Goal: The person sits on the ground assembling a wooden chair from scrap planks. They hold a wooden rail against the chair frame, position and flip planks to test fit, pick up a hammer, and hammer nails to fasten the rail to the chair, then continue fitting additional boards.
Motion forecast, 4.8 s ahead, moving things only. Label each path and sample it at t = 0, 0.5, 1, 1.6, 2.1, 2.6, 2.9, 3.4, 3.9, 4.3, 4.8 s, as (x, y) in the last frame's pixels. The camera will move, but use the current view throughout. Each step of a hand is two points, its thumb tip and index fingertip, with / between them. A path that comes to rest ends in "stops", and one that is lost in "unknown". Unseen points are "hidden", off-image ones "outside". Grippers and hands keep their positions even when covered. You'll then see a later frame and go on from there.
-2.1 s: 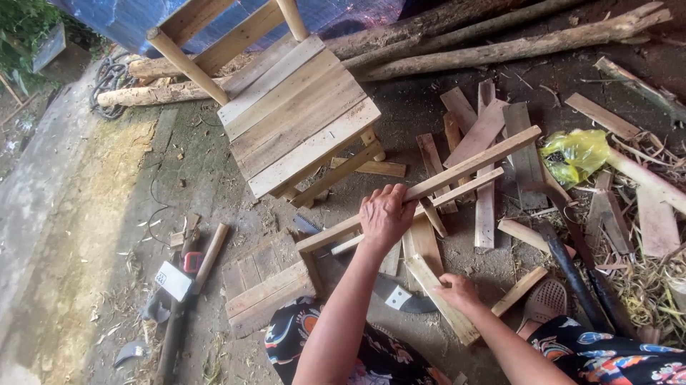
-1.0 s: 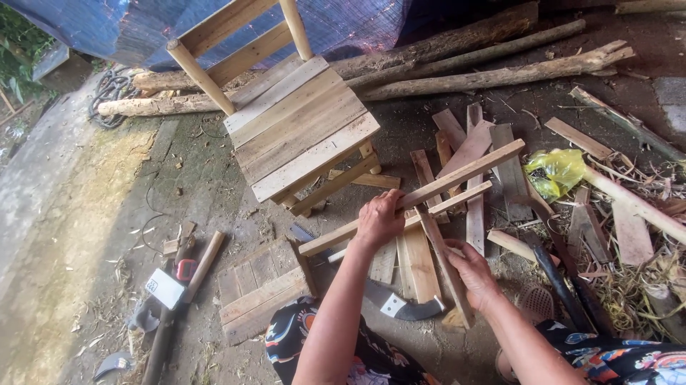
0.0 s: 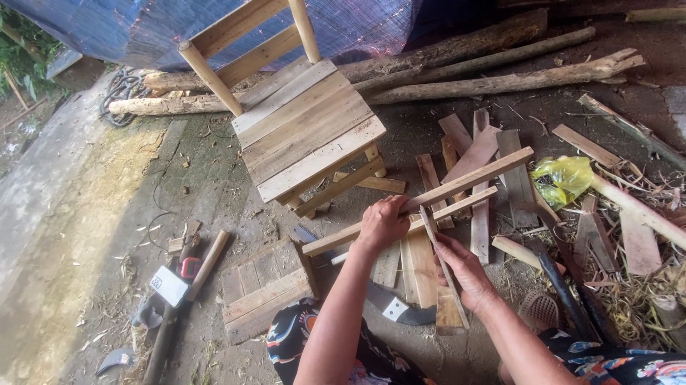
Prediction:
wooden rail with short leg attached: (444, 265) (446, 267) (446, 258) (451, 239) (440, 240) (434, 241) (437, 242) (434, 239) (436, 237) (434, 241) (435, 247)
left hand: (406, 222)/(408, 204) (408, 220)/(409, 204) (408, 219)/(412, 200) (408, 216)/(414, 198) (410, 218)/(412, 203) (407, 218)/(410, 199) (413, 204)/(413, 190) (412, 205)/(409, 194) (417, 204)/(411, 184) (413, 204)/(407, 193) (400, 195)/(407, 188)
right hand: (435, 244)/(434, 235) (435, 241)/(433, 232) (430, 236)/(441, 219) (434, 214)/(443, 201) (417, 233)/(428, 211) (417, 240)/(424, 212) (412, 239)/(420, 211) (414, 242)/(418, 210) (420, 240)/(424, 208) (412, 242)/(419, 213) (417, 249)/(423, 217)

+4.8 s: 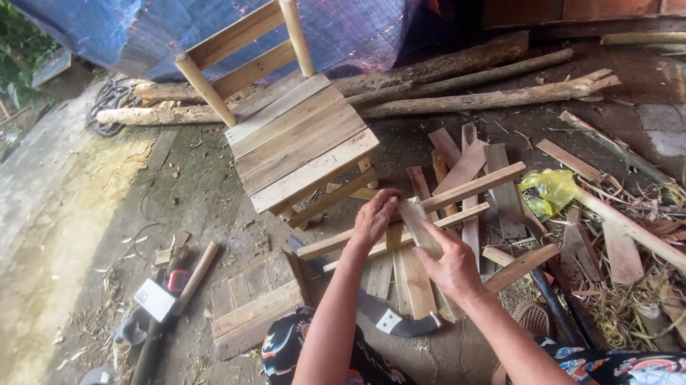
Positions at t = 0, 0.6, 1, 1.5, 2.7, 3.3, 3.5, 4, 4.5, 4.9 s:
wooden rail with short leg attached: (431, 251) (429, 253) (430, 250) (428, 250) (435, 256) (434, 256) (434, 256) (434, 254) (440, 260) (437, 265)
left hand: (397, 200)/(402, 193) (405, 209)/(405, 205) (405, 208)/(405, 205) (406, 205)/(406, 202) (405, 227)/(399, 236) (402, 226)/(397, 210) (401, 224)/(395, 204) (411, 217)/(423, 225) stops
right hand: (413, 253)/(419, 222) (414, 255)/(417, 223) (412, 257)/(417, 222) (415, 263)/(421, 226) (419, 270)/(420, 230) (426, 271)/(424, 228) (427, 270)/(424, 227) (426, 266)/(422, 231) (433, 271)/(431, 227) (452, 256)/(442, 230)

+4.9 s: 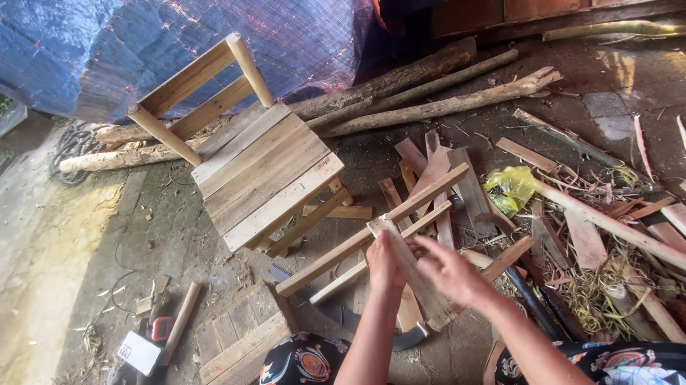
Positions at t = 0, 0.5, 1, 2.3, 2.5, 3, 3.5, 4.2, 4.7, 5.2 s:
wooden chair frame with long posts: (375, 228) (379, 227) (379, 224) (374, 227) (375, 228) (377, 225) (377, 222) (348, 206) (332, 192) (329, 188)
wooden rail with short leg attached: (412, 273) (413, 275) (412, 271) (407, 273) (406, 274) (406, 270) (402, 271) (372, 251) (350, 230) (346, 222)
left hand: (381, 228)/(396, 233) (380, 232)/(395, 237) (378, 231)/(395, 235) (375, 235)/(393, 239) (374, 235)/(391, 239) (377, 230)/(393, 235) (371, 233)/(388, 238) (341, 217)/(356, 221) (322, 197)/(339, 204) (319, 190)/(334, 195)
right hand: (421, 263)/(410, 238) (491, 153)/(470, 160) (507, 203)/(506, 221) (452, 163)/(454, 166) (453, 158)/(457, 163) (448, 162)/(459, 159) (399, 219)/(394, 215) (368, 205)/(365, 202) (351, 189)/(347, 189) (349, 186)/(342, 181)

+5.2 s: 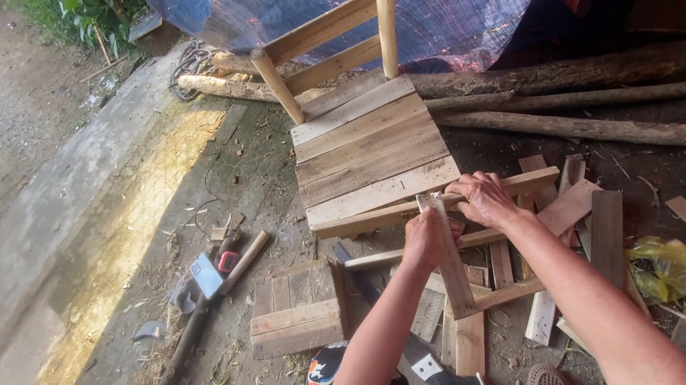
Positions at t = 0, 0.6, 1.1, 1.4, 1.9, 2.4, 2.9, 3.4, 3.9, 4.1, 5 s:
wide light wooden plank: (469, 340) (469, 340) (469, 340) (469, 340) (469, 340) (469, 340) (469, 340) (469, 340) (470, 335) (462, 331) (431, 333)
right hand: (459, 206)/(453, 197) (464, 211)/(455, 187) (510, 246)/(506, 236) (450, 265)/(453, 263) (449, 264)/(454, 266) (476, 376)/(483, 378) (450, 263)/(446, 262) (468, 312)/(470, 287) (476, 317)/(480, 319) (469, 315)/(464, 300) (478, 291)/(480, 291)

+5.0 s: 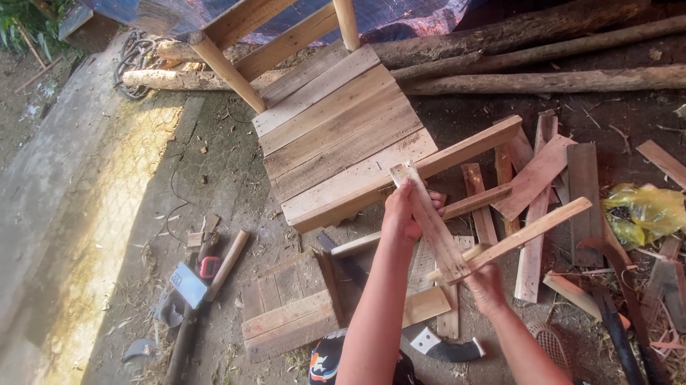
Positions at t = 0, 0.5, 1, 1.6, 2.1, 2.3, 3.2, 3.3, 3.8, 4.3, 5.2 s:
left hand: (403, 181)/(422, 187) (402, 181)/(422, 187) (400, 180)/(420, 185) (400, 181)/(419, 185) (398, 184)/(416, 185) (398, 183)/(417, 186) (401, 182)/(420, 184) (401, 183)/(419, 185) (403, 180)/(409, 181) (407, 179)/(413, 181) (403, 180)/(421, 181)
right hand: (461, 259)/(463, 259) (456, 268)/(463, 261) (463, 263)/(468, 256) (458, 271)/(461, 264) (460, 256)/(453, 253) (454, 262)/(450, 253) (462, 256)/(452, 248) (462, 256)/(453, 248) (436, 270)/(449, 254) (445, 272)/(443, 264) (439, 277)/(453, 249)

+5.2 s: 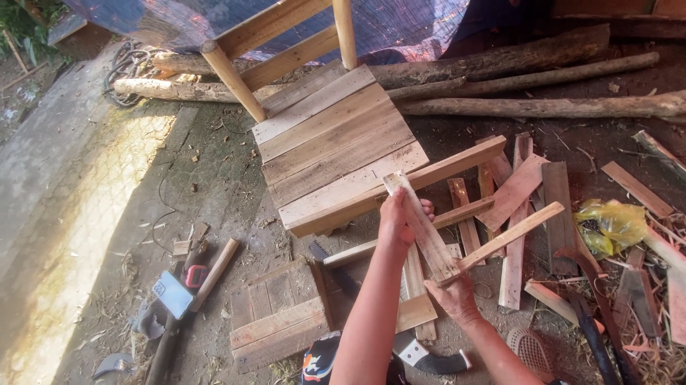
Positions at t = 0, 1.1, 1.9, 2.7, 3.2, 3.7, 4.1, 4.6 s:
wooden chair frame with long posts: (399, 185) (393, 182) (392, 183) (390, 183) (398, 185) (396, 183) (393, 189) (385, 186)
black-handled claw hammer: (585, 320) (585, 320) (585, 320) (585, 320) (588, 322) (577, 326) (614, 279) (509, 188)
left hand: (395, 188)/(411, 190) (390, 186)/(396, 188) (391, 187)/(397, 190) (393, 189)/(399, 192) (399, 188)/(414, 193) (399, 187)/(411, 192) (397, 193)/(405, 197) (388, 190)/(402, 194)
right hand: (426, 283)/(439, 256) (412, 180)/(405, 174) (410, 178)/(406, 175) (464, 178)/(455, 159) (595, 334)/(610, 322) (579, 360)/(588, 363) (606, 313)/(609, 310) (524, 223)/(520, 208)

